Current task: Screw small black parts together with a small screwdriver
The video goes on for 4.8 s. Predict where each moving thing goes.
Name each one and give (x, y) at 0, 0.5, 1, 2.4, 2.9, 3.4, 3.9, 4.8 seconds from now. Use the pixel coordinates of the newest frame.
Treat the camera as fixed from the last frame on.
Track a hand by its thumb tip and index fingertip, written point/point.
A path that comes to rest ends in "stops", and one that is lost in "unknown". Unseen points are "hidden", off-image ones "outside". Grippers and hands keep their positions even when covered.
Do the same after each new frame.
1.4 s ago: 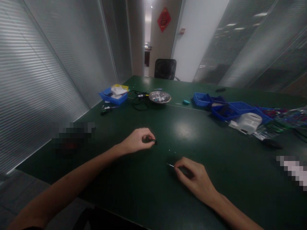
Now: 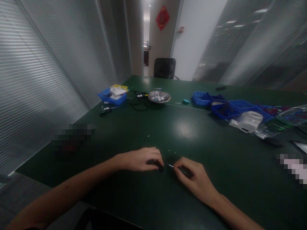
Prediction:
small black plastic part: (157, 164) (117, 116) (110, 115) (111, 115) (111, 115) (111, 115) (111, 115) (108, 114)
left hand: (166, 174)/(172, 172) (126, 122)/(127, 119) (119, 121)/(120, 118) (114, 115)/(116, 111) (115, 115)/(115, 115) (114, 116)/(114, 113) (116, 116)/(115, 114) (119, 118)/(119, 116)

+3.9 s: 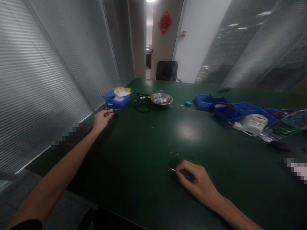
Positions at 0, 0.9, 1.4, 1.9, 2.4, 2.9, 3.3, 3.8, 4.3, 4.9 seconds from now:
small black plastic part: (115, 116) (112, 116) (113, 116) (114, 116) (130, 123) (159, 170) (159, 169) (159, 169) (162, 171) (119, 115)
left hand: (120, 118)/(119, 116) (123, 120)/(122, 118) (124, 120)/(122, 119) (124, 121)/(124, 121) (140, 129)/(141, 127) (171, 182)/(173, 176) (171, 180)/(172, 175) (172, 181)/(173, 176) (170, 182)/(174, 178) (127, 120)/(127, 118)

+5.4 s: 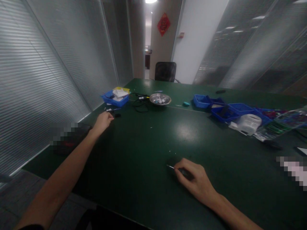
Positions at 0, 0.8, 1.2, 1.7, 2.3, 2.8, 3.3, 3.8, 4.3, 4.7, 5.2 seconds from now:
small black plastic part: (117, 116) (116, 115) (116, 115) (115, 116) (157, 155) (158, 162) (161, 164) (136, 127) (115, 116) stops
left hand: (120, 123)/(120, 123) (124, 117)/(124, 116) (125, 118)/(125, 116) (126, 120)/(125, 118) (170, 165)/(172, 161) (172, 175)/(172, 170) (170, 176)/(173, 172) (142, 133)/(146, 131) (122, 121)/(123, 117) (119, 124)/(118, 124) (120, 123)/(120, 123)

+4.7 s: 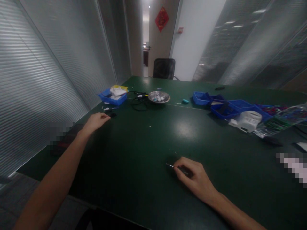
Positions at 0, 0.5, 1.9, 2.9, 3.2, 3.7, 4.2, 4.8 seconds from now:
small black plastic part: (113, 115) (113, 115) (112, 114) (143, 131) (157, 163) (157, 165) (159, 165) (138, 129)
left hand: (117, 123)/(116, 123) (118, 122)/(118, 123) (121, 118)/(122, 116) (150, 137)/(153, 134) (170, 176)/(172, 171) (169, 176)/(172, 172) (170, 178)/(173, 173) (147, 135)/(149, 133)

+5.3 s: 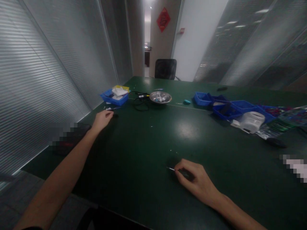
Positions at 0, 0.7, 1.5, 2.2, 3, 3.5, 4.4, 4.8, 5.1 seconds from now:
small screwdriver: (180, 171) (180, 172) (180, 172) (181, 170) (180, 165) (188, 165) (185, 171) (184, 165) (184, 164)
small black plastic part: (115, 116) (115, 116) (113, 115) (155, 157) (160, 165) (152, 146) (154, 146) (151, 145) (151, 145)
left hand: (120, 118)/(120, 117) (120, 117)/(120, 115) (122, 119)/(121, 117) (169, 170)/(172, 166) (171, 178)/(173, 173) (158, 153)/(164, 152) (159, 151)/(164, 148) (152, 153)/(154, 146) (151, 152)/(152, 151)
right hand: (185, 175)/(184, 179) (185, 177)/(184, 180) (185, 177)/(184, 181) (186, 175)/(184, 177) (184, 170)/(183, 174) (192, 170)/(189, 172) (190, 175)/(187, 175) (189, 172)/(186, 171) (190, 171)/(187, 171)

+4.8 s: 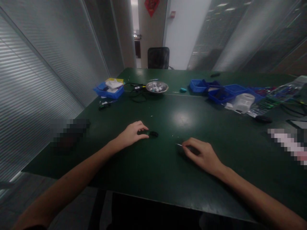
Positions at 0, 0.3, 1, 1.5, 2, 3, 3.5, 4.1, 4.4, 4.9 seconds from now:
small screwdriver: (188, 148) (187, 147) (187, 148) (187, 148) (187, 148) (186, 154) (184, 156) (185, 149) stops
small black plastic part: (154, 134) (154, 134) (155, 135) (111, 110) (107, 109) (161, 149) (161, 152) (165, 154) (164, 154) (118, 108)
left hand: (156, 141)/(157, 135) (155, 140)/(155, 139) (161, 142)/(164, 140) (123, 114)/(123, 114) (117, 113)/(116, 111) (175, 159)/(177, 156) (175, 161)/(177, 158) (177, 163)/(178, 159) (170, 161)/(176, 160) (125, 114)/(126, 112)
right hand: (193, 153)/(190, 153) (193, 152)/(191, 153) (193, 153)/(190, 154) (193, 153)/(190, 154) (192, 153)/(189, 154) (192, 160)/(189, 160) (191, 162)/(189, 163) (190, 153)/(188, 156) stops

